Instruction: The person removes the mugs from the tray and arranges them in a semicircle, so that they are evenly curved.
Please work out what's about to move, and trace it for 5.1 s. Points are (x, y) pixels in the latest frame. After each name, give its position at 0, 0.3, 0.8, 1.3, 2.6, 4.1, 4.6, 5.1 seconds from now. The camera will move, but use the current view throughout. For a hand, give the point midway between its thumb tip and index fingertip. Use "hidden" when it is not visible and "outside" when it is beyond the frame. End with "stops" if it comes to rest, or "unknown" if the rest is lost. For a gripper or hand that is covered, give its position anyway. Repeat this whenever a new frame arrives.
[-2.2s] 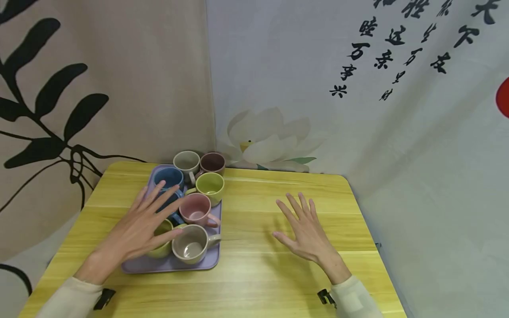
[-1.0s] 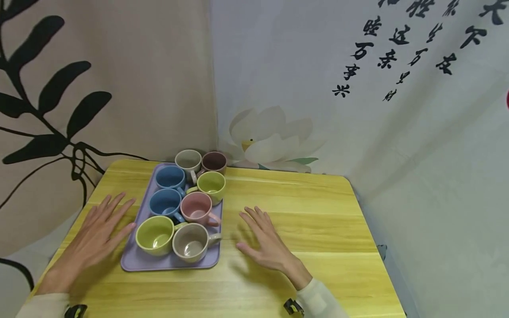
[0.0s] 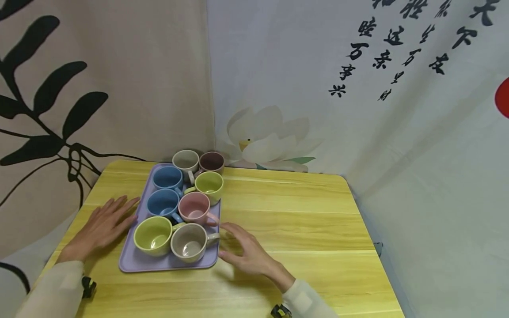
off-white mug: (189, 243) (189, 243) (189, 243) (189, 243) (191, 243) (259, 214) (290, 207) (323, 208)
right hand: (215, 238) (212, 239) (209, 241) (208, 242) (208, 248) (268, 229) (294, 223) (322, 224)

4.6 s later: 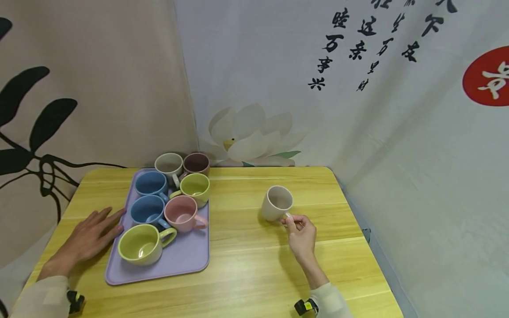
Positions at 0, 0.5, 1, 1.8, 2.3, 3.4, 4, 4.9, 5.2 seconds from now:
off-white mug: (278, 202) (311, 201) (334, 208) (351, 216) stops
right hand: (283, 218) (311, 217) (331, 222) (346, 227) (340, 228) (345, 225) (299, 207) (211, 219) (199, 222)

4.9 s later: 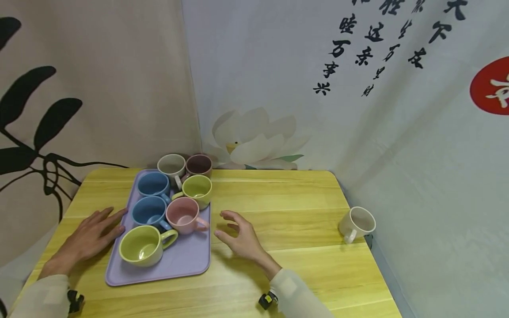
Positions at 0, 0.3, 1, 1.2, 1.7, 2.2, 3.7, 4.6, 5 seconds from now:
pink mug: (183, 215) (183, 215) (183, 215) (184, 215) (184, 216) (191, 218) (286, 198) (323, 197) (332, 198)
right hand: (213, 222) (201, 225) (193, 223) (192, 223) (193, 225) (199, 225) (288, 209) (318, 207) (325, 208)

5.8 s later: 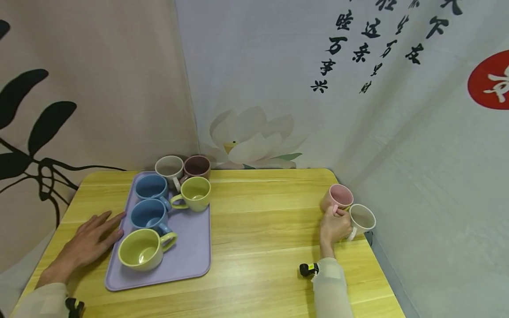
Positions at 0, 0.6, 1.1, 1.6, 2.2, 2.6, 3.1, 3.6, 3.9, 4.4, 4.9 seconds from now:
yellow-green mug: (141, 249) (141, 249) (141, 249) (141, 249) (141, 249) (141, 249) (141, 250) (142, 252) (142, 254) (155, 252) (191, 237)
right hand: (331, 209) (330, 207) (321, 200) (249, 205) (193, 233) (174, 241) (168, 246) (166, 255) (166, 261) (178, 261) (210, 250)

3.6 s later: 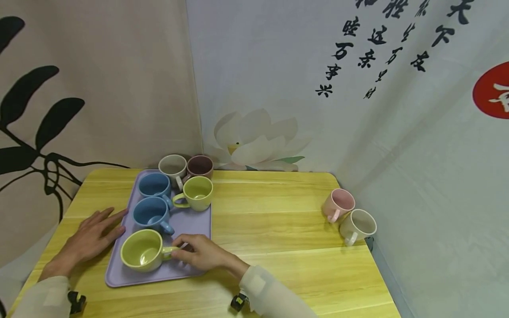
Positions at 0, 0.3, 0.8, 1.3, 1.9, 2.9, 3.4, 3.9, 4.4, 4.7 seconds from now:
yellow-green mug: (142, 250) (143, 252) (155, 250) (192, 236) (247, 207) (292, 185) (308, 184) (317, 185) stops
right hand: (167, 253) (167, 259) (179, 259) (210, 250) (254, 226) (289, 203) (302, 200) (308, 199) stops

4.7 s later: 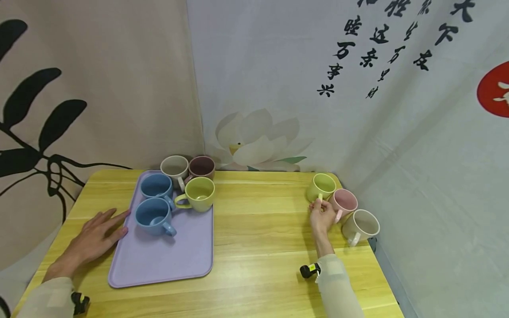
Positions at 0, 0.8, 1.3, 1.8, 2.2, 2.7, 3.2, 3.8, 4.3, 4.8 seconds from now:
right hand: (312, 200) (310, 202) (310, 204) (314, 204) (298, 199) (254, 201) (214, 212) (179, 227) (166, 233) (164, 232)

